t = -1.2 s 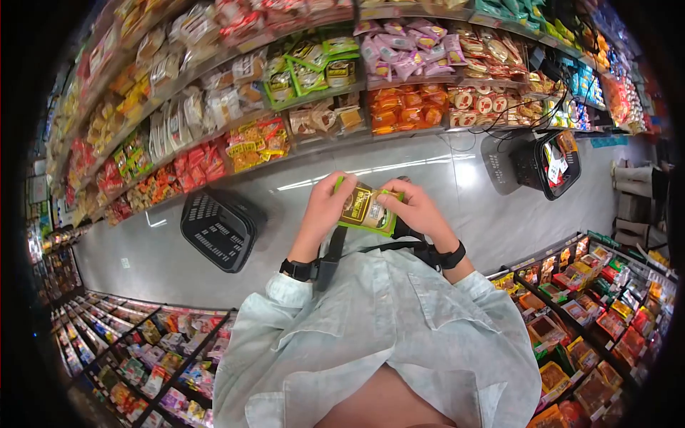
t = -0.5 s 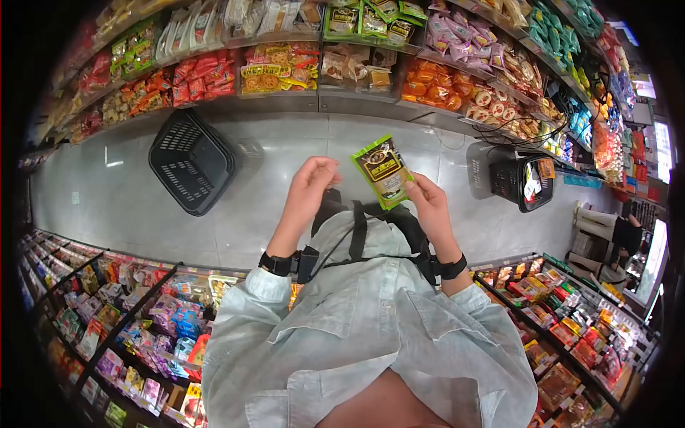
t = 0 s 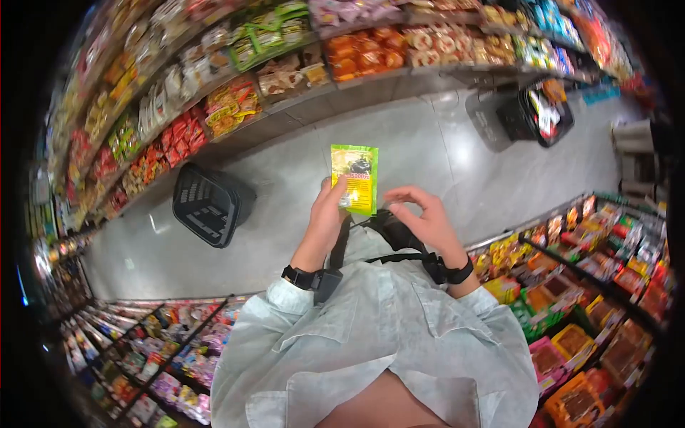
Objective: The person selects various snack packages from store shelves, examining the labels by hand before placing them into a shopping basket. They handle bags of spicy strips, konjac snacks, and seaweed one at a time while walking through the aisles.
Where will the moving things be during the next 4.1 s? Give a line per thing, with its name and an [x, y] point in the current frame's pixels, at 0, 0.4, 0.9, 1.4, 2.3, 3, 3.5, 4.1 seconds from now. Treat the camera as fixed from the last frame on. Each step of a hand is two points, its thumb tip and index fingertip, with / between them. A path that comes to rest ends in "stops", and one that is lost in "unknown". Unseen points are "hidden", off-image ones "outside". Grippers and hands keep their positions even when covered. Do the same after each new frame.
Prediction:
green and black snack packet: [354, 179] [449, 203] [415, 173] [318, 97] [288, 22] [297, 21] stops
green and black snack packet: [264, 25] [264, 25] [264, 25] [264, 25] [264, 25] [263, 22] [260, 15] [375, 59]
left hand: [341, 177]/[352, 170] [446, 224]/[450, 208] [404, 199]/[402, 190] [289, 112]/[293, 109] [267, 44]/[267, 44] [259, 20]/[267, 19] [256, 25]/[256, 24] [355, 75]/[358, 69]
right hand: [394, 208]/[390, 197] [451, 215]/[446, 200] [414, 176]/[407, 174] [301, 112]/[307, 92] [291, 19]/[298, 9] [310, 38]/[313, 35] [301, 46]/[308, 42] [377, 57]/[373, 56]

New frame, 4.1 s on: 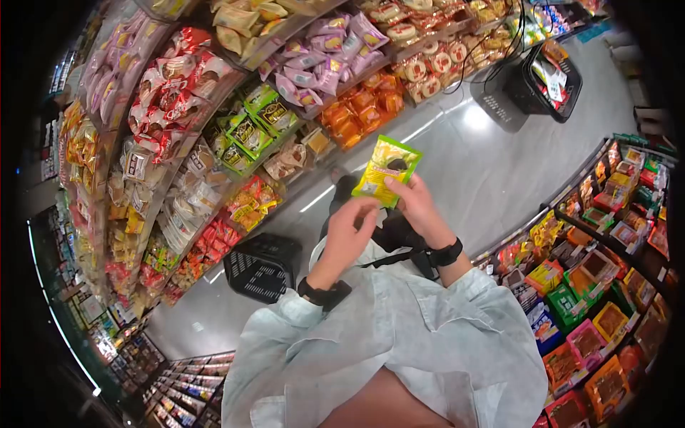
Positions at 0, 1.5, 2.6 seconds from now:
green and black snack packet: [386, 171] [287, 281] [373, 214]
left hand: [375, 215]/[375, 204] [276, 283]/[277, 277] [373, 245]/[366, 241]
right hand: [390, 177]/[383, 168] [291, 265]/[292, 262] [388, 208]/[376, 205]

